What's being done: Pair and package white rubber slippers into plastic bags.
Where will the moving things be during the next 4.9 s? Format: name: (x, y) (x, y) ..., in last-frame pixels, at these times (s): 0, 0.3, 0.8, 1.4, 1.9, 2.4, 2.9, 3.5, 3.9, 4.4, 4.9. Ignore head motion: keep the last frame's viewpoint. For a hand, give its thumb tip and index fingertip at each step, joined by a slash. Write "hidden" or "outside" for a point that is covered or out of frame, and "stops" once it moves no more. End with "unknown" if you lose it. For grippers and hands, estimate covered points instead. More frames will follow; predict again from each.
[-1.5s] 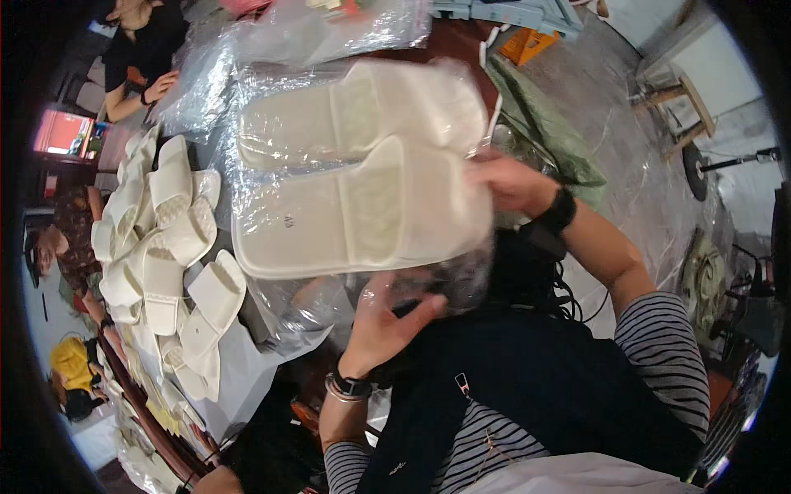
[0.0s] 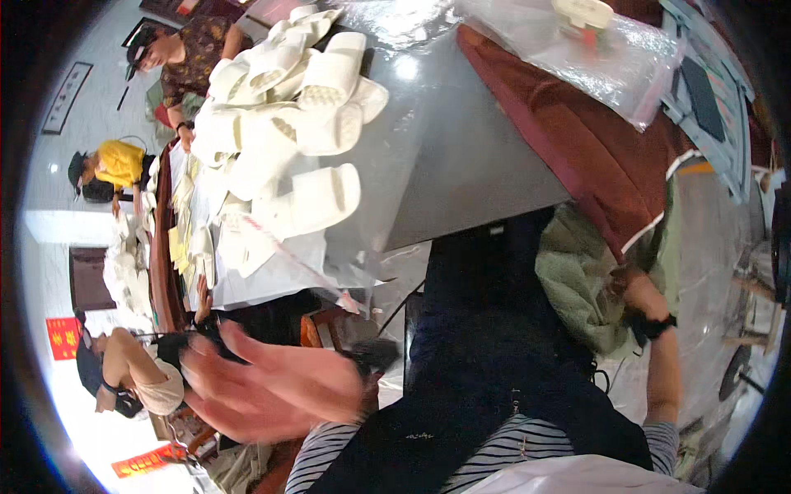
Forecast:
clear plastic bag: (340, 204) (406, 164) (458, 106) (470, 109) (510, 176) (512, 168) (517, 95) (530, 114) (530, 113) (522, 130) (516, 143)
pair of white rubber slippers: (303, 207) (303, 207) (290, 214) (244, 213) (505, 107) (523, 81) (596, 269) (589, 180) (546, 117) (494, 115) (489, 118)
left hand: (312, 394)/(231, 365) (465, 256)/(459, 210) (538, 237)/(524, 188) (533, 229)/(526, 184) (487, 220)/(496, 191) (464, 206)/(489, 196) (487, 183)/(524, 143) (531, 205)/(593, 158) (545, 233)/(607, 179) (539, 265)/(607, 214) (521, 253)/(542, 243)
right hand: (610, 288)/(613, 277) (628, 268)/(618, 241) (327, 191)/(345, 150) (254, 192)/(254, 183) (572, 103)/(551, 104) (608, 109)/(581, 90) (670, 265)/(651, 249) (652, 221)/(633, 188) (610, 180)/(595, 153) (532, 178)/(519, 146) (664, 180)/(642, 134)

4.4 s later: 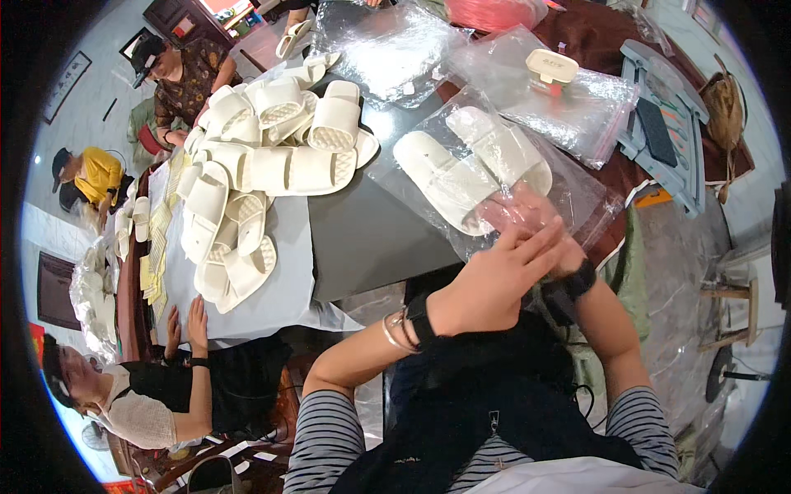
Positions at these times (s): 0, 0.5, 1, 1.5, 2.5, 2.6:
clear plastic bag: (494, 179) (488, 192) (465, 210) (458, 230) (692, 312) (689, 317)
pair of white rubber slippers: (472, 167) (469, 170) (460, 210) (459, 234) (692, 312) (687, 318)
left hand: (515, 292)/(570, 239) (496, 288)/(514, 276) (389, 272)/(397, 275) (419, 298)/(417, 290) (585, 326)/(608, 309) (593, 323)/(615, 307)
right hand: (502, 221)/(491, 194) (618, 209)/(596, 173) (543, 213)/(541, 222) (564, 261)/(557, 253) (686, 355)/(690, 346) (686, 363)/(691, 354)

